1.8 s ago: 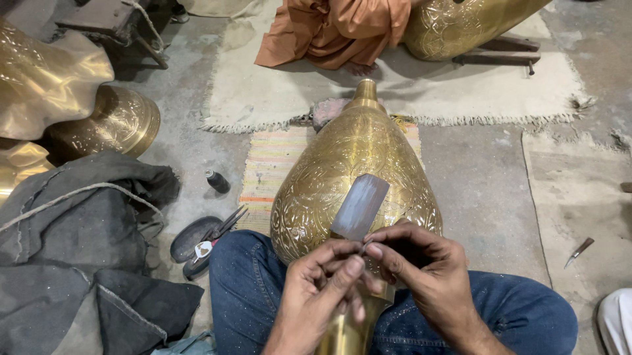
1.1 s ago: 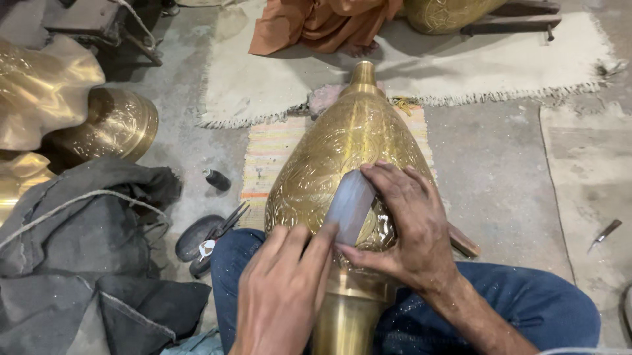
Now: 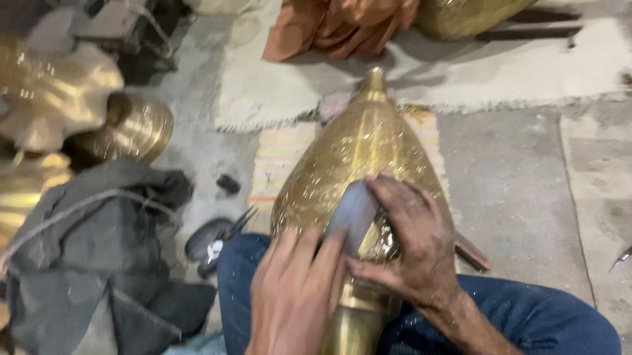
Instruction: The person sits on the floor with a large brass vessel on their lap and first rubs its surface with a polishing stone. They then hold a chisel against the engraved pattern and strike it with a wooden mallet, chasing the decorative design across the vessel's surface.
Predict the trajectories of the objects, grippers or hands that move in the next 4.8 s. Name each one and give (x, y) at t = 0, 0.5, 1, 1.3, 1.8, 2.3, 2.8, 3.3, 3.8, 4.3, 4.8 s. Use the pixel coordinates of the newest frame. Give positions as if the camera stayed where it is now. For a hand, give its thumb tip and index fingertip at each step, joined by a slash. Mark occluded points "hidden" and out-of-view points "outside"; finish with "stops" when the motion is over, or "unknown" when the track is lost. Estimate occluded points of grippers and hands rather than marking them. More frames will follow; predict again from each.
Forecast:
grey-blue rectangular stone: (353, 215) (356, 213) (375, 207) (312, 201) hidden hidden hidden hidden hidden hidden hidden
small dark metal chisel: hidden hidden hidden (280, 213) (265, 224) (252, 234) (239, 243) (310, 239) (323, 195) (354, 180) (356, 181)
wooden stick mallet: (468, 250) (468, 250) (468, 250) (468, 250) (468, 250) (468, 261) (457, 189) (502, 204) (468, 190) (448, 214) (445, 205)
left hand: (342, 253)/(343, 216) (342, 258)/(347, 219) (380, 249)/(333, 204) (328, 224)/(283, 209) (268, 194)/(268, 200) (282, 210)/(273, 211) (264, 234)/(255, 228) (324, 251)/(326, 239) (344, 204)/(342, 185) (367, 197)/(364, 181) (367, 199)/(365, 183)
right hand: (340, 265)/(373, 179) (343, 266)/(376, 179) (363, 247)/(395, 175) (364, 259)/(413, 183) (434, 161)/(449, 142) (394, 207)/(405, 184) (418, 181)/(442, 167) (474, 214)/(510, 189) (461, 216)/(475, 169) (457, 236)/(458, 193) (453, 225)/(457, 183)

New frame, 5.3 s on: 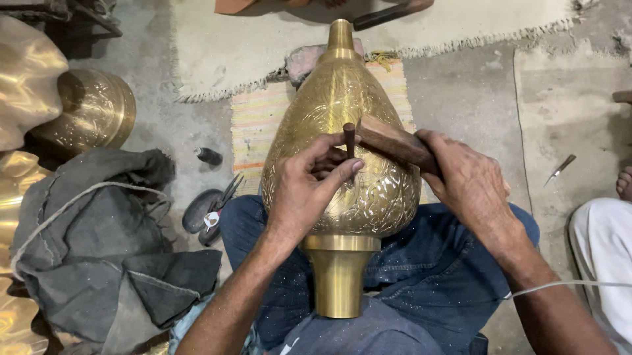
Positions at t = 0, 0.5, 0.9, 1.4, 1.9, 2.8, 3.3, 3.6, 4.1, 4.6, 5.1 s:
small dark metal chisel: (351, 148) (362, 147) (366, 152) (320, 163) (337, 164) (340, 163) stops
wooden stick mallet: (423, 155) (432, 135) (435, 126) (425, 119) (411, 106) (414, 94) (415, 93) (438, 99) (439, 93) (419, 98) (419, 92)
left hand: (356, 168)/(349, 144) (363, 170)/(358, 146) (364, 171)/(360, 148) (336, 173)/(324, 153) (352, 177)/(340, 168) (351, 175)/(340, 164) (348, 178)/(339, 161) (352, 177)/(344, 163) stops
right hand: (423, 171)/(422, 134) (429, 155)/(429, 115) (431, 144)/(434, 110) (424, 137)/(423, 101) (402, 123)/(389, 89) (417, 109)/(421, 84) (417, 107)/(418, 78) (417, 108)/(425, 89) (420, 106)/(425, 85) (414, 114)/(416, 89) (415, 108)/(416, 89)

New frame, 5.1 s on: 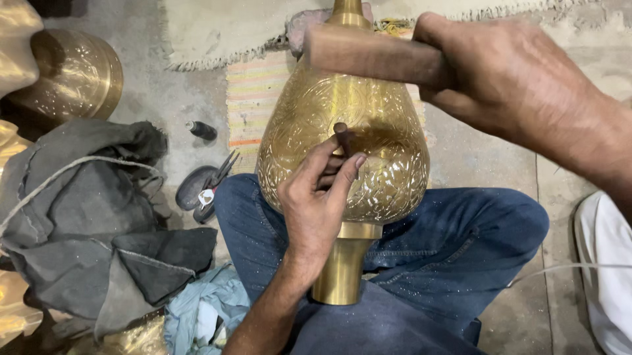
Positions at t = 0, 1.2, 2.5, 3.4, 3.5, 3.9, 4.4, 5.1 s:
wooden stick mallet: (434, 67) (442, 57) (431, 78) (449, 50) (452, 82) (440, 78) (454, 91) (454, 86)
right hand: (428, 85)/(431, 64) (434, 90)/(434, 64) (432, 96)/(432, 61) (431, 80)/(432, 50) (436, 80)/(442, 63) (439, 92)/(446, 65) (436, 104)/(442, 72) (431, 96)/(442, 75)

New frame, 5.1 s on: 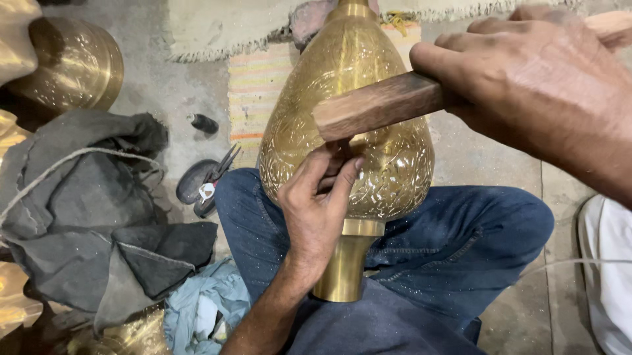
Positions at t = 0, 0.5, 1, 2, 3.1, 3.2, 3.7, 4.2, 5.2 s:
wooden stick mallet: (462, 81) (459, 79) (438, 75) (425, 84) (441, 72) (451, 96) (451, 95) (440, 89) (451, 102)
right hand: (439, 90)/(450, 69) (444, 90)/(450, 71) (432, 89)/(440, 63) (433, 110)/(432, 80) (441, 110)/(441, 72) (442, 112)/(448, 77) (438, 106)/(439, 74) (437, 107)/(445, 79) (436, 112)/(444, 90)

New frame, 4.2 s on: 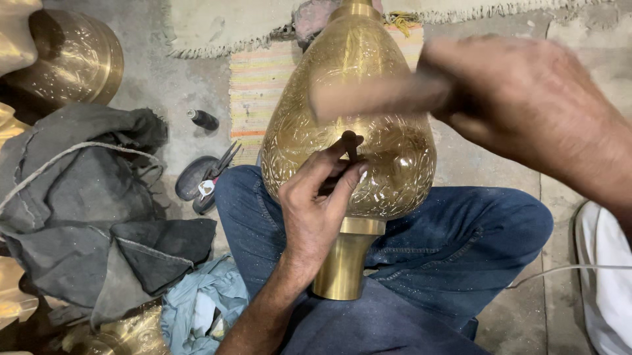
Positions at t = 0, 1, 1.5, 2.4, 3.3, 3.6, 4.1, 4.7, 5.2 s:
small dark metal chisel: (352, 150) (353, 155) (354, 155) (359, 153) (357, 156) (359, 155) (357, 151) (357, 154) (355, 166)
wooden stick mallet: (444, 90) (455, 103) (456, 107) (458, 109) (455, 103) (457, 103) (461, 100) (454, 104) (467, 113)
right hand: (440, 108)/(450, 80) (440, 113)/(448, 91) (452, 114)/(456, 85) (450, 123)/(458, 85) (445, 120)/(454, 102) (446, 119)/(451, 87) (451, 126)/(461, 92) (442, 123)/(455, 93) (454, 128)/(457, 100)

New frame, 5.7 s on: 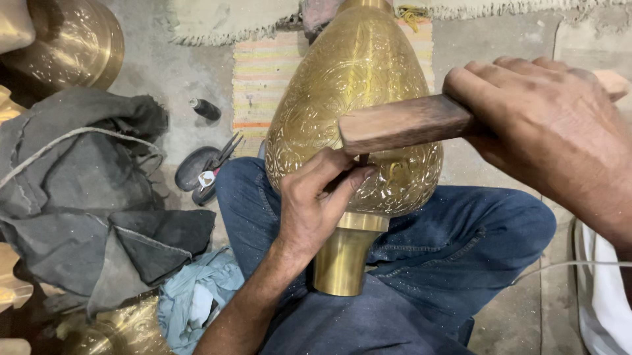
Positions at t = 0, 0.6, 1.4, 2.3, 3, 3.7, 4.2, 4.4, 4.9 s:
small dark metal chisel: (363, 159) (357, 155) (361, 156) (360, 154) (362, 153) (362, 144) (366, 150) (366, 140) (366, 142)
wooden stick mallet: (478, 112) (519, 51) (478, 87) (469, 104) (474, 109) (499, 70) (491, 111) (479, 92) (478, 110)
left hand: (366, 173)/(361, 159) (361, 175)/(352, 152) (363, 166)/(358, 147) (363, 169)/(356, 150) (366, 168)/(360, 150) (366, 167)/(357, 138) (369, 166)/(363, 141) (368, 166)/(362, 141) (367, 167)/(359, 137)
right hand: (466, 124)/(475, 96) (461, 75)/(472, 64) (463, 109)/(465, 62) (452, 122)/(465, 89) (463, 120)/(479, 98) (453, 115)/(472, 82) (469, 118)/(485, 88) (467, 118)/(498, 93) (460, 121)/(482, 99)

